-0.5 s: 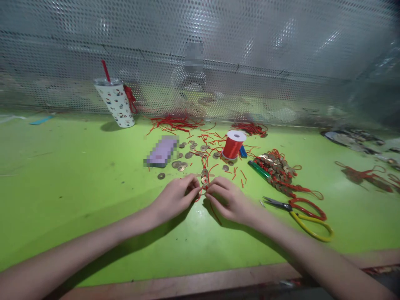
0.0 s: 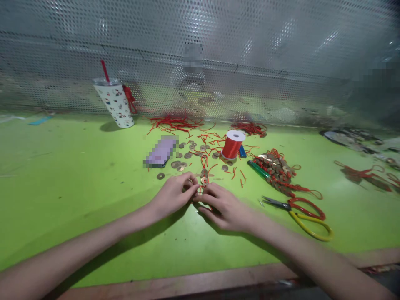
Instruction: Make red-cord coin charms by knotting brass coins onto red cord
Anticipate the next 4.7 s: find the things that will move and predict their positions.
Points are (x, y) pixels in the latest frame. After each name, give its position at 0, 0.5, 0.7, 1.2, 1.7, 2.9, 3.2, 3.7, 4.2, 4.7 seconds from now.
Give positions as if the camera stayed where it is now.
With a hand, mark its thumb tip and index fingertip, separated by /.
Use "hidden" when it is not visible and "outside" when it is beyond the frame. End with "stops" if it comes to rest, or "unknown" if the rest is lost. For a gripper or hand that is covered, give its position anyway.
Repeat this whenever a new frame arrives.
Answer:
left hand: (200, 186)/(199, 190) (201, 190)/(199, 194) (201, 192)/(200, 195) (203, 194)/(203, 194) (205, 193)/(204, 188) (204, 195)/(200, 195) (202, 192)/(199, 196) (205, 180)/(199, 184) (204, 179)/(199, 179) (208, 177)/(204, 179)
right hand: (200, 210)/(194, 205) (201, 205)/(209, 207) (201, 205)/(208, 205) (204, 200)/(204, 203) (207, 194)/(202, 189) (206, 196)/(203, 196) (207, 196)/(204, 197) (207, 196)/(204, 196) (203, 204)/(197, 204) (200, 216)/(199, 222)

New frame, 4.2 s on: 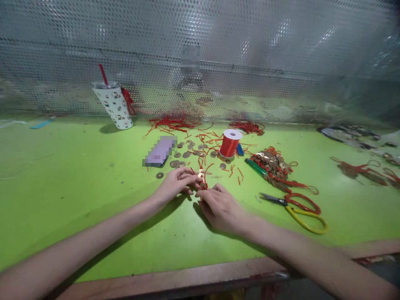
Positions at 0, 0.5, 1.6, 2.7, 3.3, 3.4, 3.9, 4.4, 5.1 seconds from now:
left hand: (202, 177)/(197, 177) (205, 175)/(202, 178) (200, 193)/(204, 196) (204, 176)/(206, 185) (206, 176)/(205, 185) (205, 174)/(206, 183) (204, 185)/(210, 185) (204, 187)/(210, 183) (194, 170)/(202, 168)
right hand: (201, 201)/(196, 202) (198, 213)/(197, 219) (212, 180)/(211, 182) (214, 193)/(211, 197) (215, 186)/(216, 193) (212, 184)/(212, 191) (204, 183)/(203, 190) (203, 183)/(206, 191) (205, 182)/(210, 189)

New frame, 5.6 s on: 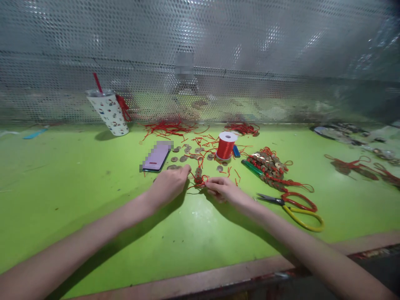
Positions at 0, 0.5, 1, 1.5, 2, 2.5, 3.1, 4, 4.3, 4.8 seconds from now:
left hand: (184, 174)/(186, 175) (205, 190)/(200, 191) (212, 206)/(206, 197) (208, 204)/(209, 202) (200, 183)/(202, 181) (203, 185)/(206, 184) (200, 188)/(200, 189) stops
right hand: (202, 184)/(208, 190) (203, 183)/(203, 194) (200, 185)/(206, 193) (202, 185)/(203, 192) (202, 184)/(200, 191) (202, 184)/(201, 191) (201, 187)/(200, 193) (204, 184)/(201, 186) (203, 185)/(204, 190) (203, 190)/(203, 191)

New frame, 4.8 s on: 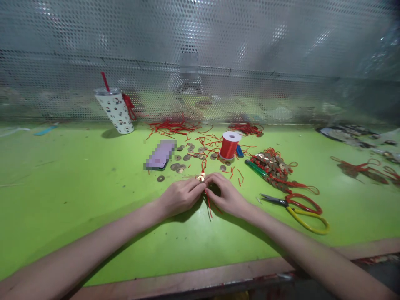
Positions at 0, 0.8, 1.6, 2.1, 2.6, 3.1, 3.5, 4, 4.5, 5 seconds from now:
brass coin charm on red cord: (202, 178) (202, 177) (203, 177) (204, 176) (204, 177) (208, 178) (207, 176) (209, 182) stops
left hand: (202, 189)/(206, 188) (201, 187)/(204, 187) (203, 189)/(204, 190) (202, 182)/(200, 184) (207, 182)/(208, 190) (211, 187)/(210, 192) (206, 179)/(205, 183) (206, 184)/(205, 188) (201, 180)/(199, 187) (201, 177)/(200, 185)
right hand: (206, 189)/(206, 190) (209, 183)/(209, 187) (202, 186)/(206, 200) (207, 180)/(208, 188) (201, 186)/(204, 199) (199, 193)/(201, 211) (210, 176)/(211, 189) (208, 179)/(210, 186) (210, 185)/(205, 180) (211, 190)/(201, 181)

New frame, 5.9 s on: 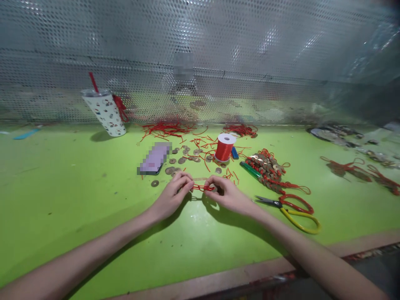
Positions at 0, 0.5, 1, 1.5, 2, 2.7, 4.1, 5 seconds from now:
left hand: (194, 182)/(191, 194) (195, 187)/(193, 195) (193, 183)/(191, 193) (197, 198)/(198, 205) (193, 184)/(191, 195) (196, 188)/(195, 194) (197, 196)/(208, 190) (204, 210)/(210, 215)
right hand: (205, 194)/(205, 192) (202, 193)/(203, 199) (209, 191)/(207, 191) (206, 188)/(206, 190) (207, 189)/(205, 195) (202, 190)/(201, 197) (205, 180)/(211, 189) (208, 180)/(208, 187)

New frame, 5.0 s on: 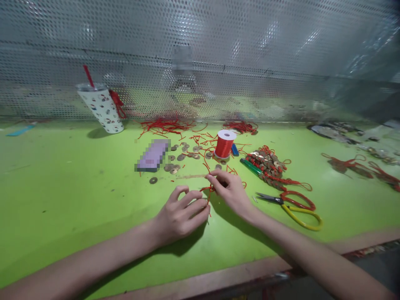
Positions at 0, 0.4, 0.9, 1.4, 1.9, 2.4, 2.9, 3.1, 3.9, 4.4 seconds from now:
brass coin charm on red cord: (213, 187) (215, 188) (211, 191) (210, 191) (210, 192) (204, 189) (204, 194) (207, 192) (210, 193) (215, 187)
left hand: (203, 207)/(210, 213) (210, 219)/(213, 223) (210, 193)/(207, 191) (209, 191)/(209, 198) (212, 198)/(209, 199) (208, 194)/(207, 193) (211, 200)/(206, 201) (211, 197)/(206, 202) (202, 192)/(201, 197) (201, 189)/(200, 194)
right hand: (207, 176)/(208, 184) (207, 173)/(208, 180) (207, 180)/(204, 183) (205, 175)/(206, 180) (207, 173)/(204, 182) (203, 182)/(206, 190) (203, 179)/(205, 189) (203, 180)/(207, 190) (205, 176)/(203, 193) (209, 169)/(209, 187)

